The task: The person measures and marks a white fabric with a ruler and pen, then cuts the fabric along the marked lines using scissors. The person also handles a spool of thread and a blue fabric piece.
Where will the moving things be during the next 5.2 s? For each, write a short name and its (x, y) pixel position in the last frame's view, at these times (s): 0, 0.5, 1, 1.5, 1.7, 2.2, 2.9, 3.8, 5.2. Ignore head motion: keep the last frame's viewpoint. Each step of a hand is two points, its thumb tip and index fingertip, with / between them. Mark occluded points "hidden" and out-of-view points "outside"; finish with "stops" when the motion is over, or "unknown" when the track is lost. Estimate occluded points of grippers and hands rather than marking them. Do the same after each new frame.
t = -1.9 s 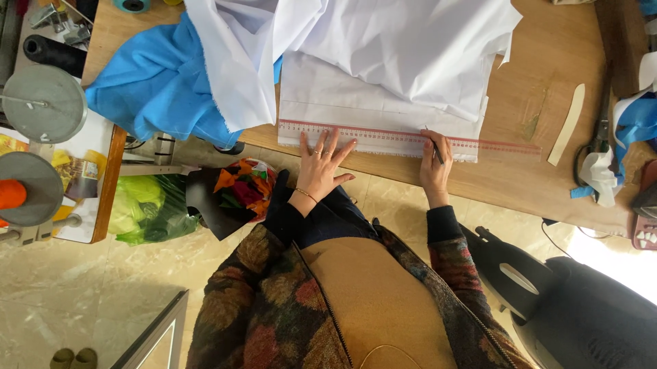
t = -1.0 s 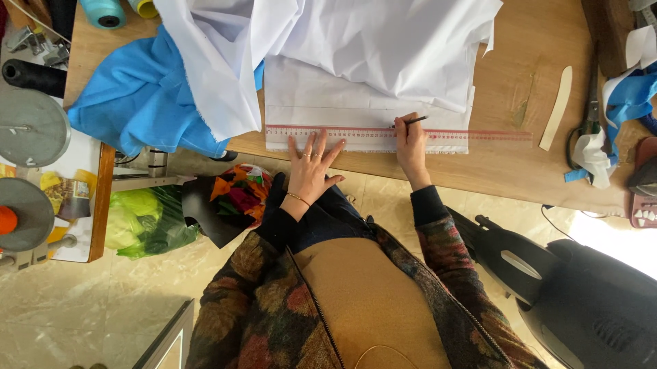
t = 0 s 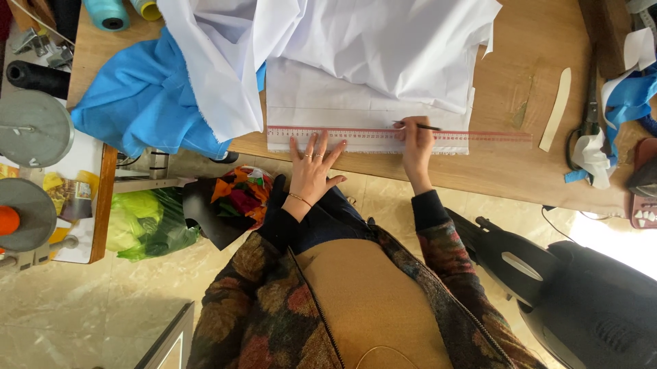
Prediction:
clear ruler with red markings: (398, 136) (398, 140) (455, 167) (530, 110) (536, 103) (530, 90) stops
black pen: (421, 126) (469, 157) (508, 176) (550, 137) (562, 126) (403, 129) (288, 143) (193, 128) (29, 208)
left hand: (345, 179)/(346, 142) (340, 154)/(328, 131) (388, 160)/(383, 149) (415, 162)/(414, 140) (408, 163)/(409, 146) (237, 164)/(236, 163) (40, 149)/(40, 154) (177, 134)/(188, 136) (32, 227)/(35, 233)
right hand: (410, 118)/(403, 123) (464, 147)/(464, 142) (474, 174)/(500, 167) (538, 130)/(557, 129) (558, 125)/(557, 122) (395, 127)/(393, 127) (278, 145)/(277, 142) (177, 129)/(187, 129) (254, 147)/(248, 134)

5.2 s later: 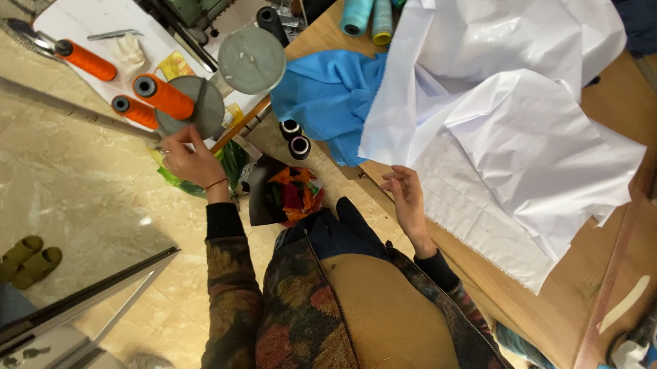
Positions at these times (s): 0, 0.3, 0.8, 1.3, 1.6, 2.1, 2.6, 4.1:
large black tailor's scissors: (647, 323) (647, 323) (647, 323) (647, 323) (647, 323) (647, 323) (647, 323) (492, 343)
crumpled translucent white scrap: (628, 355) (628, 355) (628, 355) (634, 365) (615, 357) outside outside outside
left hand: (191, 126)/(189, 131) (190, 126)/(187, 127) (414, 210)/(419, 208) (473, 257)/(479, 257) (476, 255)/(481, 255) (492, 267)/(488, 265) (486, 268)/(483, 268) (425, 253)/(432, 251)
right hand: (393, 180)/(394, 167) (418, 202)/(419, 191) (552, 296)/(565, 298) (610, 346)/(644, 354) (607, 355)/(609, 362) outside (611, 360)/(635, 353) (498, 360)/(457, 335)

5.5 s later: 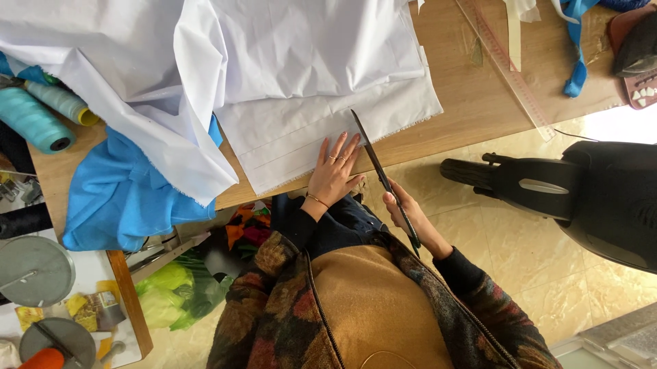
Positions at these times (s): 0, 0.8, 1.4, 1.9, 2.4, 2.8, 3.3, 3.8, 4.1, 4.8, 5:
large black tailor's scissors: (385, 180) (383, 176) (425, 145) (416, 92) (412, 78) (406, 77) (406, 76) (404, 78) (391, 83) (376, 92) (368, 96)
left hand: (364, 177)/(361, 145) (363, 178)/(362, 146) (377, 172)/(368, 141) (397, 160)/(370, 140) stops
right hand: (385, 192)/(382, 178) (382, 185)/(377, 176) (432, 146)/(418, 154) (430, 87)/(419, 104) (427, 71)/(408, 85) (425, 76)/(403, 77) (424, 72)/(404, 76) (420, 76)/(399, 81) (409, 84)/(388, 83) (392, 94)/(373, 91) (385, 99)/(368, 95)

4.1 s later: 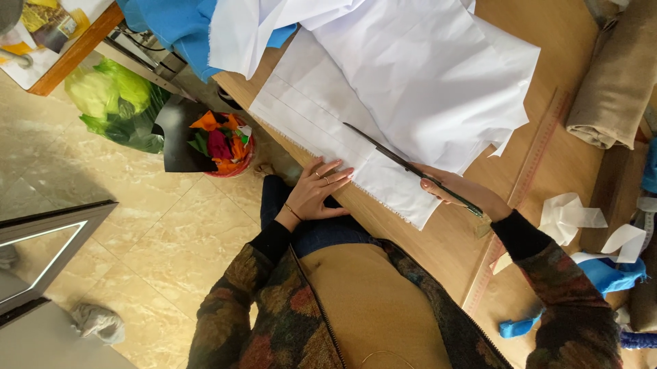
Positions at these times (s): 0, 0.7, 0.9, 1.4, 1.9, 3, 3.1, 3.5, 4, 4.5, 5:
large black tailor's scissors: (412, 168) (397, 159) (388, 154) (383, 149) (383, 148) (358, 133) (353, 129) (351, 128) (342, 122) (338, 119) (413, 170)
right hand: (419, 180)/(411, 166) (402, 170)/(396, 157) (394, 166)/(390, 154) (386, 160)/(382, 149) (386, 157)/(380, 147) (356, 142)/(356, 134) (351, 139)/(353, 131) (347, 138)/(352, 129) (336, 130)/(340, 122) (329, 127)/(334, 119) (425, 177)/(413, 188)

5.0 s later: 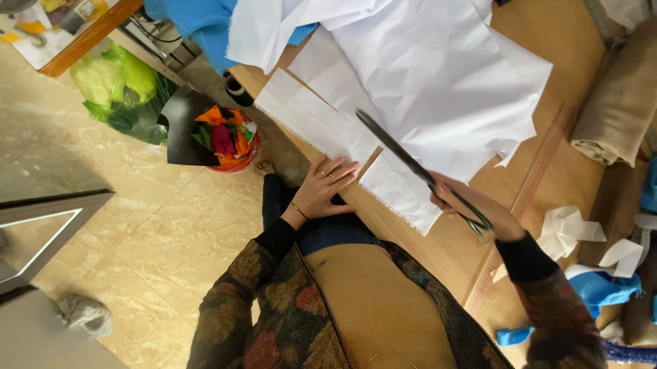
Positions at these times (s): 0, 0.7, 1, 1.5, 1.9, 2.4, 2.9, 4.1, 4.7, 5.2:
large black tailor's scissors: (423, 173) (416, 193) (413, 191) (414, 192) (399, 182) (394, 179) (382, 168) (370, 157) (368, 156) (358, 150)
left hand: (359, 211)/(358, 174) (361, 216)/(365, 178) (361, 216)/(365, 178) (362, 216)/(364, 177) (362, 217)/(365, 179) (361, 218)/(365, 179) (362, 219)/(365, 180) (360, 218)/(364, 179) (292, 116)/(285, 95) (294, 119)/(286, 94)
right hand: (435, 181)/(421, 191) (423, 207)/(414, 191) (415, 206)/(406, 183) (414, 204)/(409, 185) (400, 195)/(395, 177) (395, 191)/(390, 177) (378, 182)/(379, 176) (367, 166)/(370, 167) (365, 166)/(370, 169) (356, 161)/(367, 168)

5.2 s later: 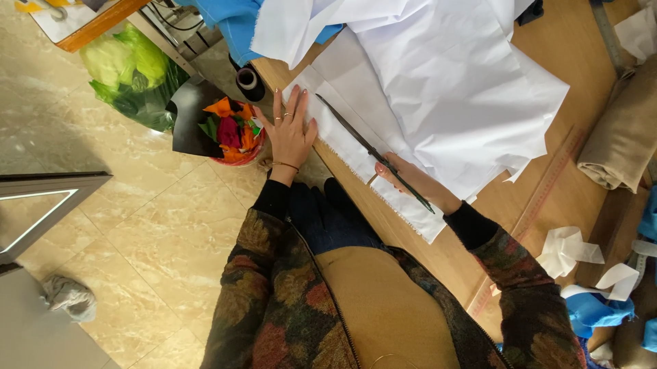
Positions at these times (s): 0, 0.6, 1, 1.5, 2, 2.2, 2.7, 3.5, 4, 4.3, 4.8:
large black tailor's scissors: (375, 154) (374, 153) (366, 144) (367, 143) (361, 138) (361, 138) (358, 134) (357, 131) (421, 189) (431, 222) (419, 226)
white fabric strip with frayed edge: (328, 132) (329, 131) (329, 130) (329, 129) (330, 128) (330, 128) (329, 128) (329, 128) (327, 119) (320, 118) (316, 115)
left hand: (312, 117)/(308, 91) (328, 122)/(303, 90) (328, 123)/(302, 90) (328, 123)/(302, 90) (329, 124)/(302, 89) (328, 123)/(303, 89) (329, 124)/(302, 89) (329, 124)/(302, 89) (339, 132)/(329, 108) (342, 162)/(339, 143) (354, 170)/(349, 159)
right hand: (373, 164)/(381, 172) (371, 162)/(378, 170) (362, 156)/(372, 164) (364, 151)/(371, 159) (358, 147)/(365, 155) (358, 147)/(366, 154) (352, 144)/(361, 148) (350, 140)/(360, 148) (431, 199)/(415, 199) (444, 230)/(422, 229) (436, 233)/(408, 231)

